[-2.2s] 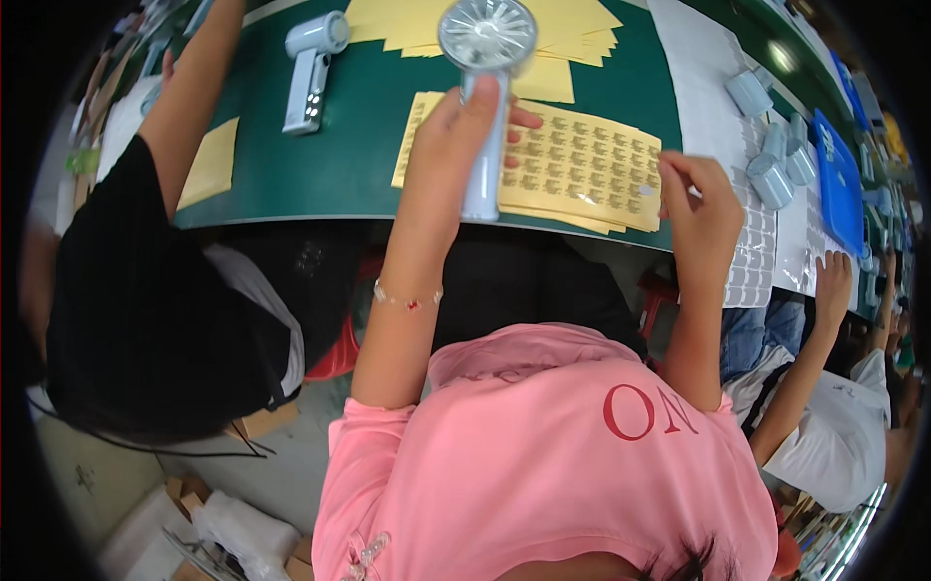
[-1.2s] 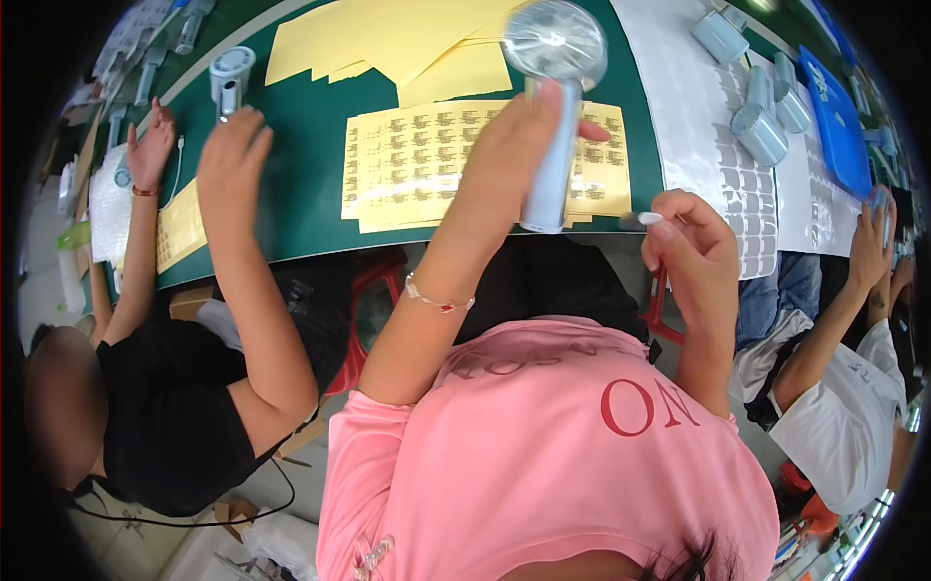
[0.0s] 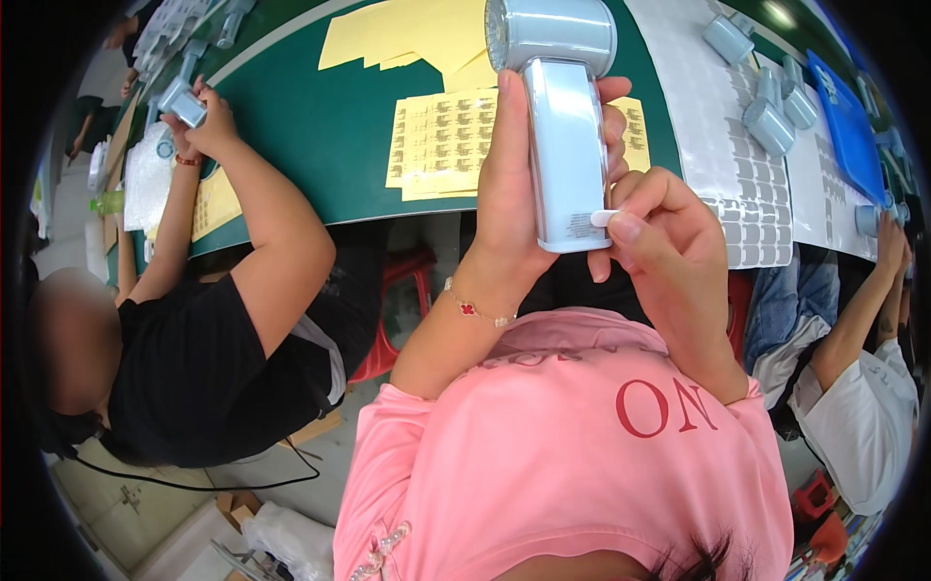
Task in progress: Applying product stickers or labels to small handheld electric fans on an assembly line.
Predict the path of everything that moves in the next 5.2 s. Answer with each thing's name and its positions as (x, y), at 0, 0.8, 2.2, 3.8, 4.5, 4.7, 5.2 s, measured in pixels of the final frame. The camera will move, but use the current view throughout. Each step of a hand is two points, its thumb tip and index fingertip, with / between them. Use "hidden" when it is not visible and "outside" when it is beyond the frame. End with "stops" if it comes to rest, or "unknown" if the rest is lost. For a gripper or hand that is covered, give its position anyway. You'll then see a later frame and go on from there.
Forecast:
light blue handheld fan: (561, 110) (536, 104) (339, 95) stops
light blue handheld fan: (768, 118) (768, 118) (487, 115) (578, 126) (571, 128) (568, 129) (549, 129)
small white applicator tab: (605, 218) (656, 65) (664, 127) (599, 238) stops
left hand: (484, 73)/(621, 87) (443, 86)/(587, 84) (421, 92)/(516, 91) (534, 70)/(603, 122) (519, 77)/(594, 115) (516, 78)/(593, 116) (497, 84)/(572, 118)
right hand: (622, 220)/(625, 219) (568, 225)/(647, 88) (659, 174)/(670, 138) (608, 232)/(618, 226) (600, 235)/(613, 232) (597, 236)/(611, 232) (603, 242)/(626, 235)

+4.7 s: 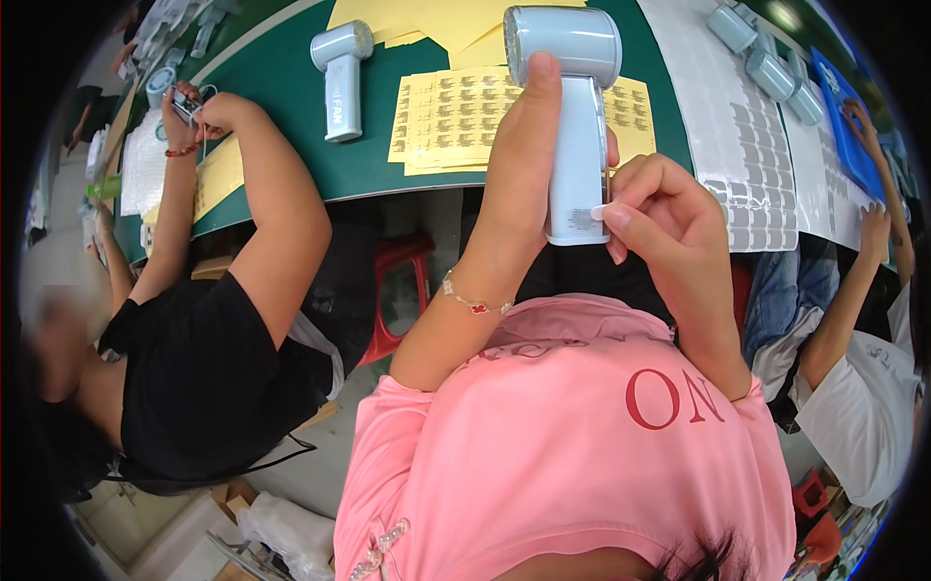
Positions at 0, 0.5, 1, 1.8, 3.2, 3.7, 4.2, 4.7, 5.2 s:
light blue handheld fan: (573, 112) (571, 110) (574, 93) (573, 94) (612, 104) (539, 101) (567, 102) (536, 122) (533, 126)
small white applicator tab: (601, 212) (604, 210) (660, 131) (649, 122) stops
small clear printed label: (580, 219) (589, 219) hidden hidden (587, 200) hidden hidden hidden hidden
gray cover sticker: hidden hidden hidden hidden (719, 204) (722, 200) (712, 227) (579, 272) (594, 213)
left hand: (530, 49)/(602, 94) (511, 55)/(582, 95) (580, 65)/(569, 84) (581, 71)/(576, 90) (577, 75)/(596, 99) (516, 90)/(493, 89) (491, 66)/(579, 81) (480, 84)/(554, 94) (477, 91)/(548, 87)
right hand: (608, 210)/(621, 207) (614, 217)/(636, 211) (663, 133)/(665, 138) (650, 138)/(683, 112) (718, 205)/(723, 185) (719, 204)/(726, 191) (711, 235)/(728, 205) (604, 273)/(604, 259) (613, 216)/(617, 197)

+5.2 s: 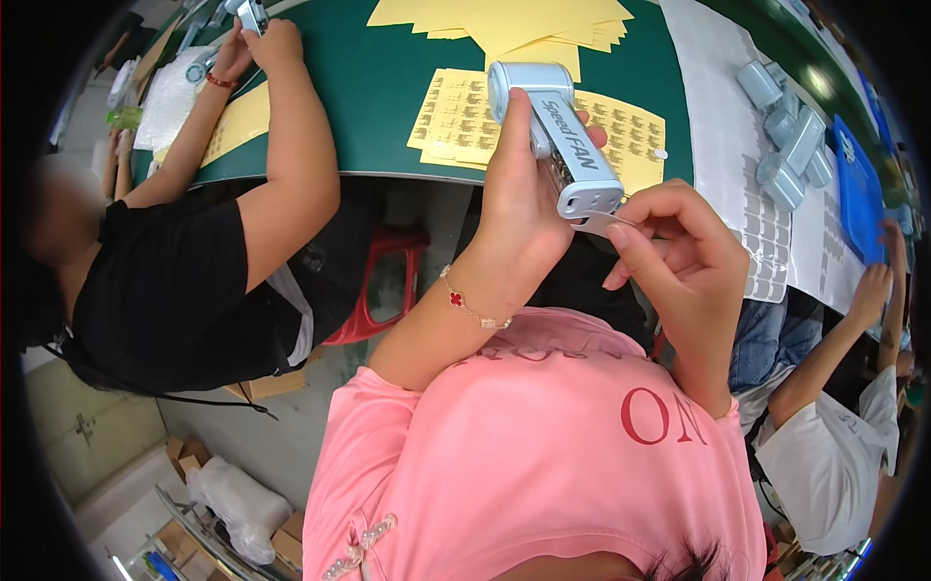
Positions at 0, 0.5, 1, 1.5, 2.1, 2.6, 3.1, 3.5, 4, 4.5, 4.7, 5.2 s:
light blue handheld fan: (556, 134) (563, 140) (569, 142) (572, 143) (571, 145) (574, 148) (573, 149) (574, 150) (574, 151) (560, 148) (545, 142) (449, 28)
left hand: (509, 93)/(575, 104) (521, 95)/(578, 106) (527, 103)/(586, 110) (530, 105)/(589, 114) (530, 109)/(588, 118) (533, 112)/(590, 122) (533, 114)/(588, 121) (532, 115)/(587, 121) (531, 115)/(585, 120) (517, 111)/(577, 114) (501, 110)/(576, 121) (471, 14)/(465, 30)
right hand: (614, 230)/(621, 213) (610, 228)/(621, 214) (616, 226)/(624, 213) (618, 227)/(626, 216) (614, 229)/(625, 215) (615, 231)/(626, 217) (615, 230)/(627, 220) (613, 226)/(626, 216) (616, 221)/(626, 215) (609, 225)/(627, 212) (613, 212)/(673, 155) (738, 95)/(721, 99)

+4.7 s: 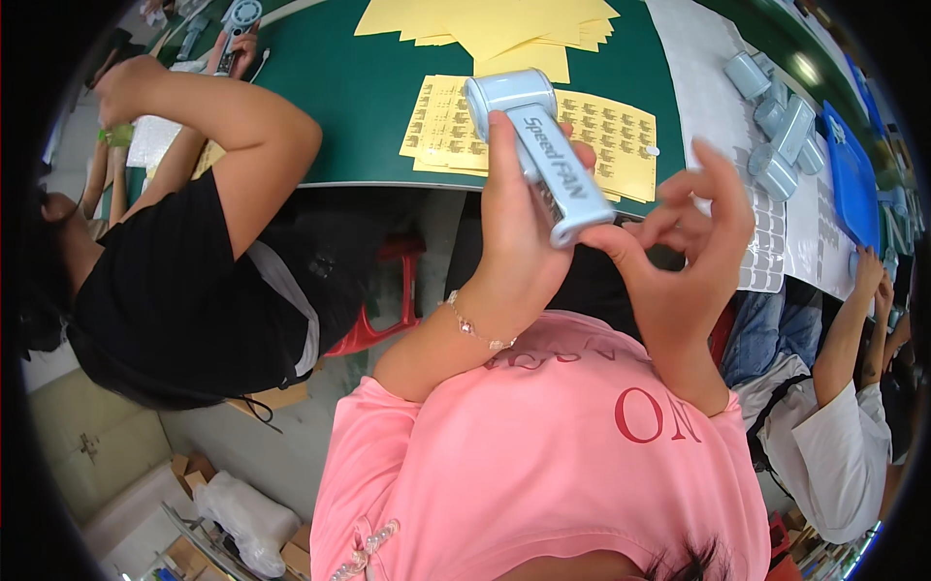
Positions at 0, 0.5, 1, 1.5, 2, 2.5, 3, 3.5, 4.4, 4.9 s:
light blue handheld fan: (538, 145) (432, 41) (388, 24) stops
light blue handheld fan: (780, 157) (780, 157) (786, 170) (593, 84) (567, 84) (557, 77) (559, 93) (572, 104) (540, 129) (547, 135)
gray cover sticker: hidden hidden hidden hidden (743, 159) (747, 163) (754, 208) (712, 213) (574, 216) (561, 212)
left hand: (494, 116)/(567, 123) (460, 20)/(454, 36) (427, 30)/(374, 22) (578, 85)/(632, 112) (525, 57)/(601, 99) (496, 55)/(589, 88) (563, 94)/(569, 96) (545, 109)/(587, 107) (516, 98)/(571, 113) (514, 99)/(569, 111)
right hand: (608, 213)/(665, 153) (728, 89)/(711, 94) (802, 123)/(814, 113) (694, 190)/(709, 171) (745, 157)/(750, 154) (746, 164)/(750, 156) (768, 214)/(779, 202) (726, 226)/(732, 219) (590, 224)/(598, 207) (576, 220)/(588, 205)

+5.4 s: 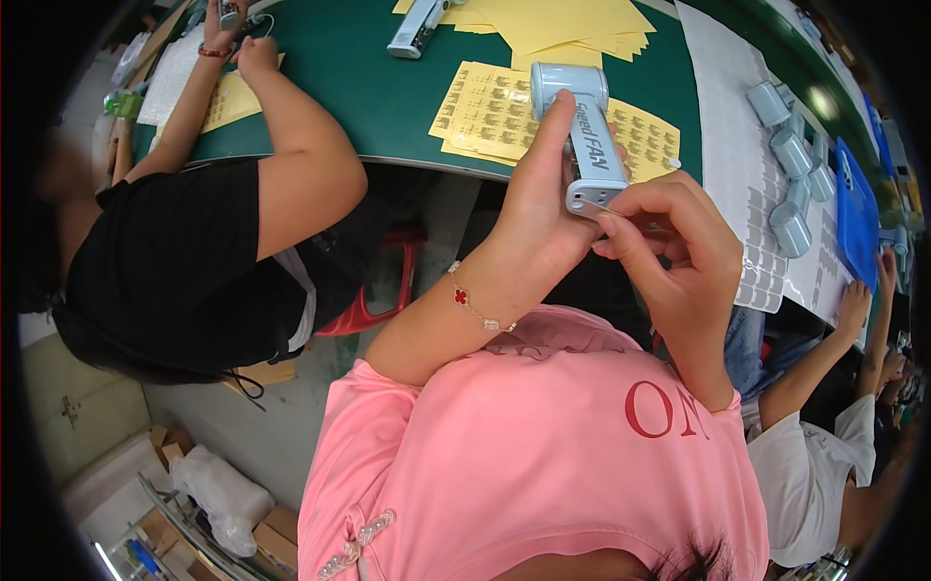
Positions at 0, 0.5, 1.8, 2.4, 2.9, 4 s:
light blue handheld fan: (583, 134) (586, 135) (588, 141) (565, 142) (611, 115) (653, 117)
small white applicator tab: (673, 163) (673, 163) (673, 163) (673, 163) (673, 163) (703, 200)
left hand: (557, 94)/(606, 117) (561, 98)/(610, 123) (571, 105)/(611, 125) (544, 116)/(598, 130) (565, 88)/(621, 124) (677, 98)/(652, 135)
right hand: (606, 218)/(622, 204) (610, 220)/(624, 207) (611, 224)/(628, 218) (611, 213)/(672, 158) (592, 238)/(582, 195) (705, 206)/(704, 198)

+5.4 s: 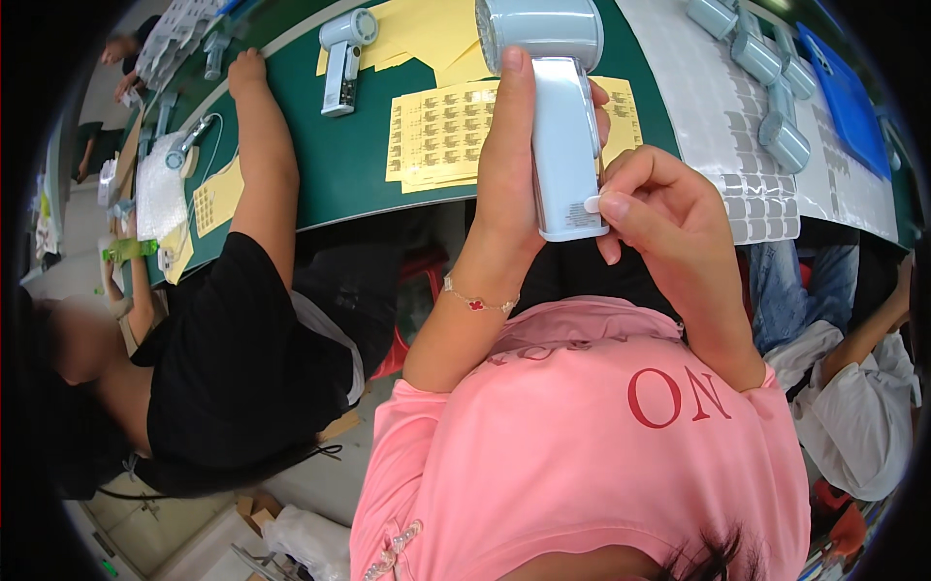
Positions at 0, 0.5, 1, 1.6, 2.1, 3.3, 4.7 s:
light blue handheld fan: (559, 107) (552, 108) (542, 109) (527, 109) (520, 113) (430, 4) (413, 15)
light blue handheld fan: hidden hidden hidden hidden hidden outside (554, 78)
small white applicator tab: (594, 203) (590, 208) (596, 213) (603, 217) (586, 223) outside (641, 110)
small clear printed label: (580, 215) (575, 219) (581, 229) (588, 233) (570, 232) hidden hidden
left hand: (501, 48)/(600, 97) (495, 51)/(597, 94) (483, 66)/(577, 94) (470, 78)/(574, 103) (457, 87)/(573, 109) (466, 7)/(410, 21) (568, 60)/(556, 82)
right hand: (610, 195)/(612, 202) (598, 212)/(611, 205) (599, 214)/(614, 205) (610, 217)/(623, 204) (591, 227)/(603, 211) (639, 16)/outside (645, 107)/(649, 105)

